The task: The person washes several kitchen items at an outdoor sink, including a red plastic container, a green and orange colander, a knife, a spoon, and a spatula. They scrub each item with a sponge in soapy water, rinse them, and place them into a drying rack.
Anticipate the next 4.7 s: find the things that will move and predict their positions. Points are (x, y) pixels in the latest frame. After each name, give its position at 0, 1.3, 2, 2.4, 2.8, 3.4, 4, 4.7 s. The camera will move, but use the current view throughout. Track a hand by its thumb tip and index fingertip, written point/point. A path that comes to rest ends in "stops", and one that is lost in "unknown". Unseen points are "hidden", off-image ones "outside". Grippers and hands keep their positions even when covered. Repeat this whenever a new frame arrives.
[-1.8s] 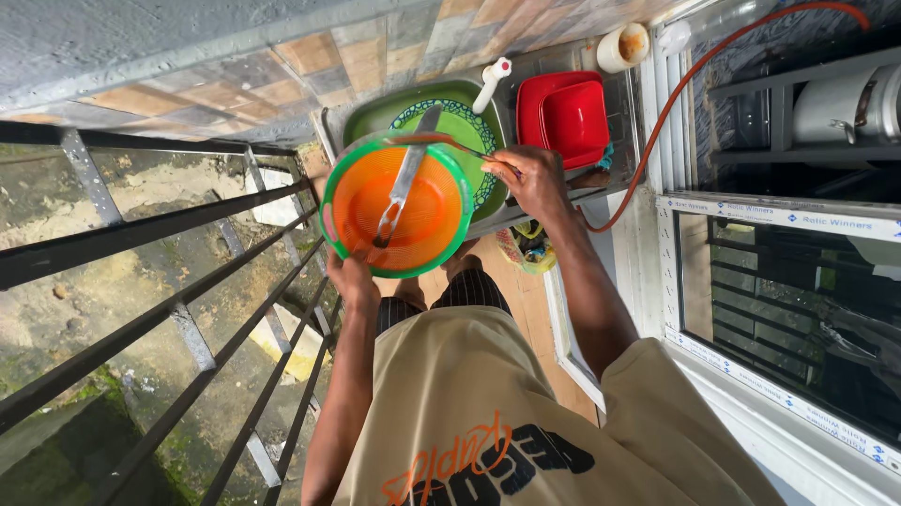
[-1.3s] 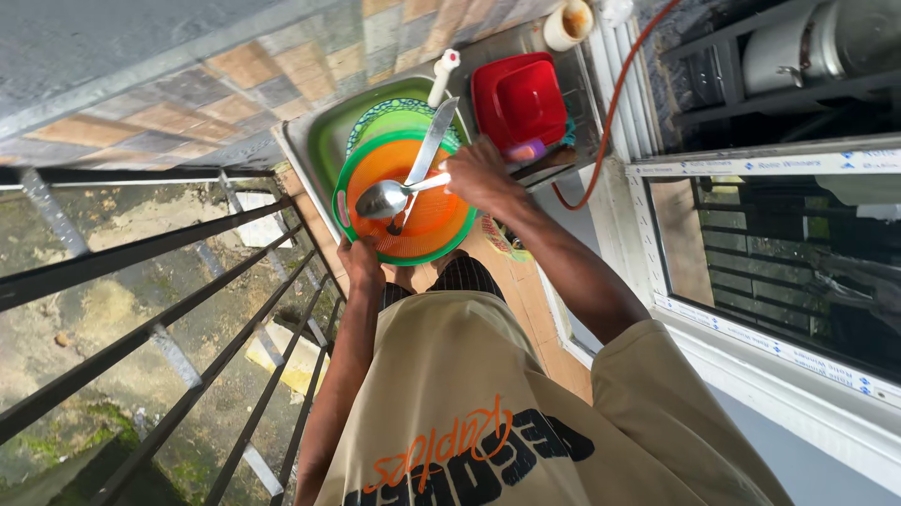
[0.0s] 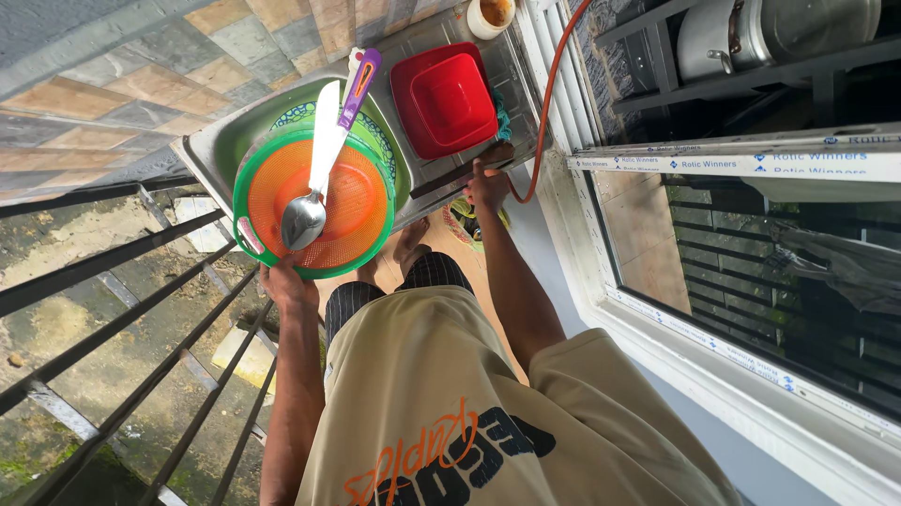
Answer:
green and orange colander: (314, 200) (242, 267) (243, 282) (246, 282) (252, 272) (249, 274) (239, 283) (236, 282)
steel knife: (322, 148) (230, 210) (233, 230) (236, 227) (242, 217) (238, 218) (226, 226) (222, 226)
serving spoon with purple handle: (332, 148) (244, 210) (247, 229) (250, 227) (256, 216) (253, 219) (242, 226) (237, 226)
dark wooden spatula: (462, 171) (348, 179) (343, 177) (336, 172) (343, 178) (329, 167) (318, 147) (336, 170)
left hand: (292, 249)/(278, 237) (237, 315)/(222, 304) (235, 329)/(221, 319) (240, 329)/(224, 319) (246, 321)/(231, 312) (243, 322)/(230, 311) (236, 331)/(221, 320) (230, 330)/(217, 320)
right hand: (476, 161)/(479, 173) (336, 172)/(353, 161) (320, 140)/(332, 135) (311, 121)/(318, 132) (326, 160)/(331, 171) (304, 156)/(315, 151) (321, 155)/(338, 162) (338, 174)/(343, 175)

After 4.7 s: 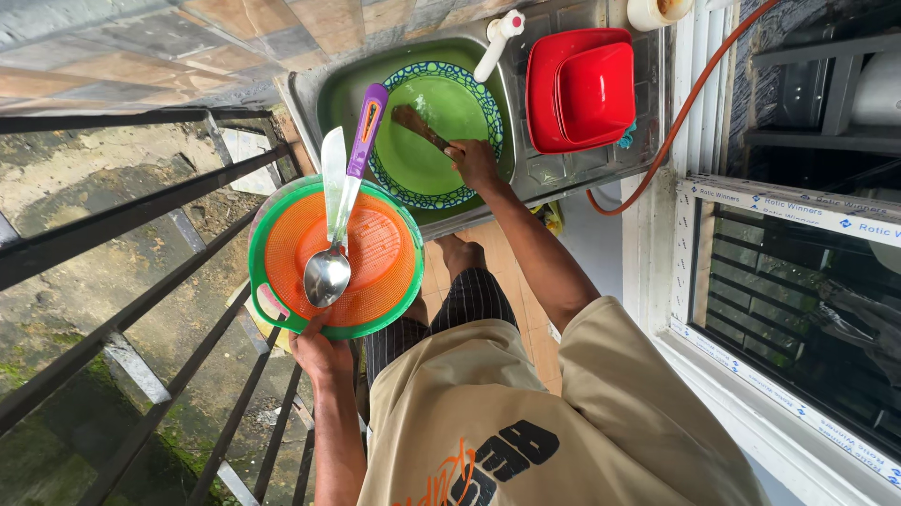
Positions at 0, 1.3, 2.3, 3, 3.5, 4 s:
steel knife: (334, 191) (349, 189) (344, 177) (340, 175) (345, 169) (328, 180)
serving spoon with purple handle: (349, 194) (363, 193) (358, 184) (355, 180) (360, 174) (344, 186)
dark wooden spatula: (442, 145) (425, 132) (436, 142) (443, 124) (452, 136) (497, 120)
left hand: (325, 311)/(311, 295) (330, 306)/(315, 289) (322, 300)/(308, 283) (318, 302)/(302, 282) (313, 298)/(297, 277) (304, 312)/(283, 288)
right hand: (448, 151)/(450, 153) (403, 113)/(413, 107) (430, 162)/(442, 146) (428, 138)/(430, 129) (437, 157)/(445, 139) (470, 139)/(469, 131)

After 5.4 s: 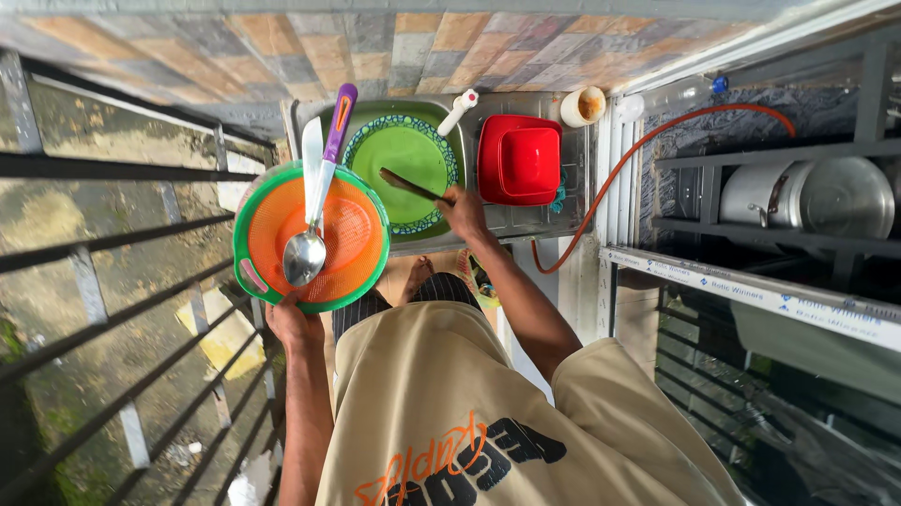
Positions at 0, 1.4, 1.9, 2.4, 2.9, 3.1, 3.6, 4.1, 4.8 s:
green and orange colander: (311, 236) (304, 255) (301, 252) (291, 228) (299, 234) (309, 235) (327, 231) (338, 253) (324, 273)
steel knife: (311, 180) (300, 202) (293, 198) (272, 174) (283, 183) (292, 180) (314, 180) (326, 204) (309, 217)
serving spoon with purple handle: (324, 183) (311, 204) (303, 203) (284, 178) (294, 186) (304, 187) (324, 185) (335, 207) (321, 224)
dark wooden spatula: (427, 194) (402, 192) (406, 185) (410, 191) (386, 187) (401, 182) (416, 176) (440, 184) (492, 214)
left hand: (299, 290)/(282, 274) (297, 300)/(282, 291) (292, 301)/(273, 290) (290, 275)/(273, 266) (301, 282)/(282, 273) (308, 281)/(289, 272) (325, 285)/(307, 275) (335, 304)/(317, 296) (324, 326)/(303, 313)
right hand: (436, 202)/(442, 197) (389, 186)/(396, 186) (398, 180)/(403, 184) (407, 198)/(406, 189) (381, 188)/(379, 185) (394, 184)/(397, 183) (411, 172)/(411, 177) (428, 189)/(427, 183) (529, 193)/(526, 183)

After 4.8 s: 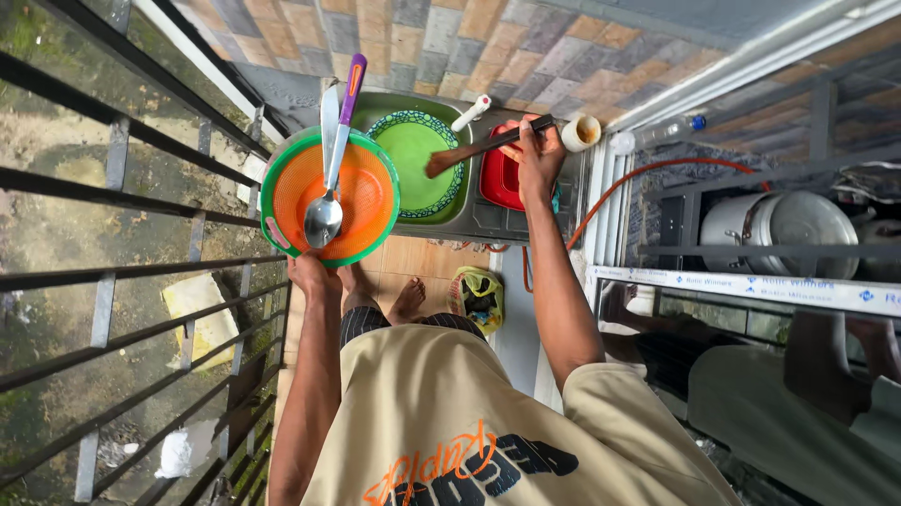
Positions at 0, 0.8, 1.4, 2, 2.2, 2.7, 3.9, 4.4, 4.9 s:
green and orange colander: (329, 197) (360, 227) (397, 316) (414, 361) (396, 369) (331, 305) (455, 298) (487, 494) outside
steel knife: (329, 141) (386, 183) (438, 291) (458, 338) (436, 336) (362, 262) (502, 291) outside outside
serving spoon with purple handle: (338, 150) (394, 192) (439, 300) (459, 345) (438, 345) (367, 270) (499, 299) outside outside
dark wooden spatula: (490, 143) (531, 273) (531, 408) (507, 481) (512, 481) (561, 403) (550, 435) outside outside
left hand: (317, 247)/(300, 231) (323, 262)/(311, 237) (350, 330)/(350, 312) (366, 382)/(371, 361) (353, 398)/(361, 372) (291, 343)/(290, 317) (409, 304)/(417, 281) (465, 463)/(487, 448) outside
right hand: (524, 123)/(523, 118) (556, 275)/(563, 273) (491, 462)/(497, 451) outside outside (531, 463)/(526, 453) (519, 466)/(528, 463) outside outside

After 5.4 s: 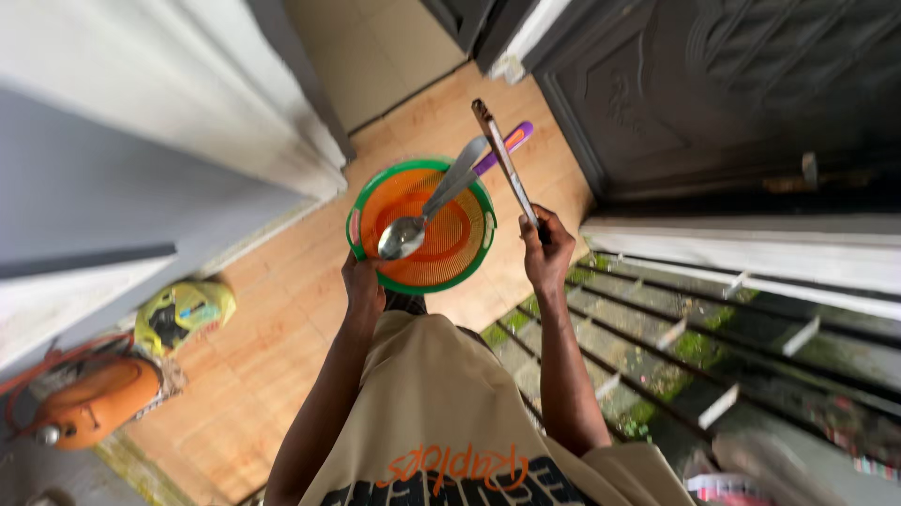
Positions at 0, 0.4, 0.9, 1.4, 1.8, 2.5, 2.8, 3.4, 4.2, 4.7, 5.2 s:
green and orange colander: (421, 225) (443, 101) outside outside outside outside outside outside outside outside outside
steel knife: (448, 180) (476, 50) outside outside outside outside outside outside outside outside outside
serving spoon with purple handle: (456, 187) (483, 60) outside outside outside outside outside outside outside outside outside
dark wooden spatula: (508, 169) outside outside outside outside outside outside outside outside hidden hidden
left hand: (382, 262)/(374, 239) (405, 131)/(394, 109) outside outside (411, 24)/(402, 16) outside outside outside outside outside outside
right hand: (525, 218)/(528, 209) (567, 46)/(571, 40) outside outside outside outside outside outside outside outside outside

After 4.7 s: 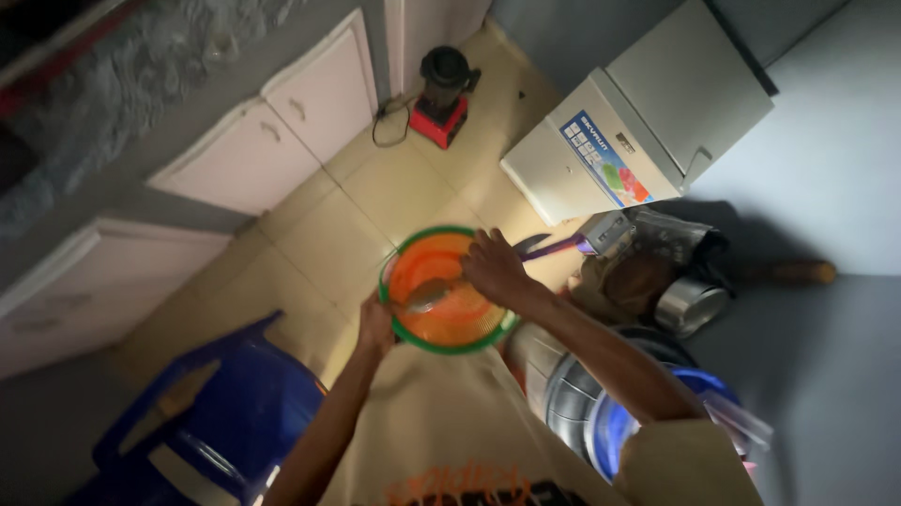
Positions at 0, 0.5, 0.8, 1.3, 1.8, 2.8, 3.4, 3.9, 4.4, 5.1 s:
green and orange colander: (446, 290) (442, 268) (425, 263) (383, 260) (405, 243) (393, 257) (386, 265) (385, 255) (386, 264) (375, 269)
steel knife: (486, 267) (479, 231) (451, 213) (426, 194) (396, 231) (334, 271) (329, 268) (337, 256) (342, 267) (331, 273)
serving spoon with purple handle: (496, 266) (476, 236) (451, 213) (426, 193) (411, 237) (383, 260) (385, 246) (433, 188) (410, 201) (413, 198)
left hand: (398, 309)/(398, 276) (405, 301)/(397, 277) (398, 305)/(388, 285) (354, 305)/(343, 286) (373, 279)/(364, 264) (372, 303)/(358, 292) (357, 307)/(344, 294) (353, 295)/(340, 281) (358, 306)/(345, 293) (347, 312)/(333, 299)
right hand: (473, 270)/(473, 265) (459, 238)/(465, 228) (439, 207)/(447, 207) (416, 175)/(421, 188) (395, 221)/(396, 220) (372, 254)/(379, 247) (376, 236)/(374, 240) (431, 169)/(430, 174) (393, 182)/(385, 189) (409, 184)/(391, 186)

